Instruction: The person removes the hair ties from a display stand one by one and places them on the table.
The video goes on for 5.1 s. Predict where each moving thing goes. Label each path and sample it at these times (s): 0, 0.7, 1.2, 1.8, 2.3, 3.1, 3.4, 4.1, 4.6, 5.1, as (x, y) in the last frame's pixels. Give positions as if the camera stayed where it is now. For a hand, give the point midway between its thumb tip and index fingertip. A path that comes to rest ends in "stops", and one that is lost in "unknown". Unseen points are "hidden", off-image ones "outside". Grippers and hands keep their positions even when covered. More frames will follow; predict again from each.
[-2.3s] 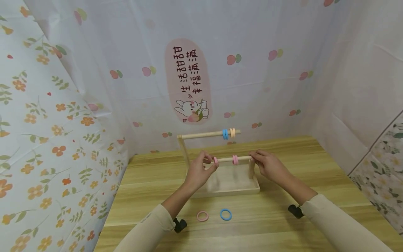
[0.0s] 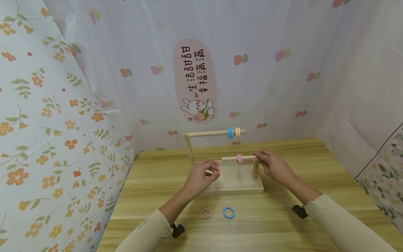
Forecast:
pink hair tie: (218, 169) (225, 179) (229, 185) (236, 194) (244, 203) (247, 212) (248, 212) (247, 213) (246, 212) (245, 210)
left hand: (222, 174) (229, 183) (233, 189) (241, 200) (248, 208) (250, 215) (250, 215) (250, 215) (251, 214) (248, 200)

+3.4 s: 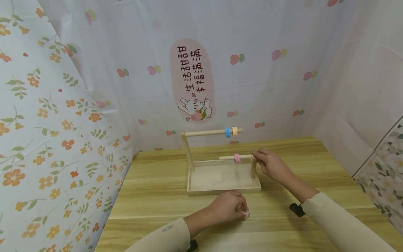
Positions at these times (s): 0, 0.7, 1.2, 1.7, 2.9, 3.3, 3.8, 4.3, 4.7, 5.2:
left hand: (247, 214) (247, 214) (249, 213) (245, 200) (225, 178) (222, 172) (220, 168) (220, 164) (222, 161) (227, 158)

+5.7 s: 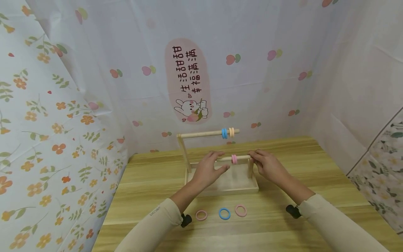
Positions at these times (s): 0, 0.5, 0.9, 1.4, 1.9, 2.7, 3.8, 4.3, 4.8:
pink hair tie: (233, 160) (233, 160) (233, 160) (233, 159) (233, 159) (231, 160) (224, 159) (220, 159) (216, 159)
left hand: (229, 160) (233, 159) (235, 159) (237, 160) (237, 160) (233, 159) (228, 159) (223, 159) (220, 158)

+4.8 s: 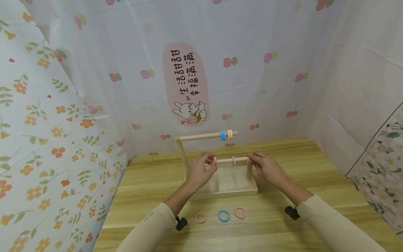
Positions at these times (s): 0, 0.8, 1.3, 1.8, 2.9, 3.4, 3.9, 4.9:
pink hair tie: (215, 161) (212, 162) (212, 163) (210, 165) (212, 171) (213, 174) (214, 179) (223, 186)
left hand: (218, 159) (214, 166) (215, 166) (213, 170) (214, 175) (217, 178) (218, 184) (228, 191)

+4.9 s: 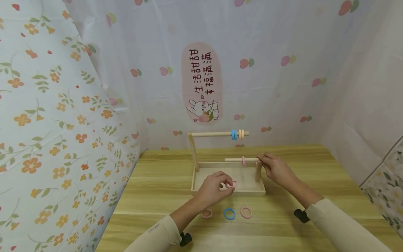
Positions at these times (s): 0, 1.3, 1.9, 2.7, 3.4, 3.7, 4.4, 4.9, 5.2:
pink hair tie: (231, 185) (237, 191) (241, 194) (247, 198) (253, 201) (256, 204) (261, 208) stops
left hand: (236, 190) (242, 194) (246, 197) (252, 201) (258, 205) (261, 206) (266, 212) stops

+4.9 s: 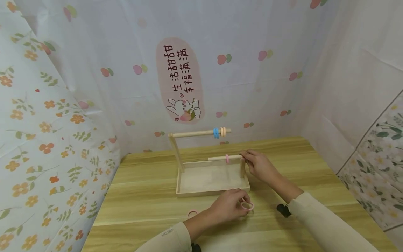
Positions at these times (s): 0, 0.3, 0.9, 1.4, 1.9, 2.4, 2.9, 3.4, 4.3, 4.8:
left hand: (252, 208) (253, 209) (254, 210) (254, 211) (254, 210) (250, 201) (236, 188) (224, 181) (209, 165) (213, 162)

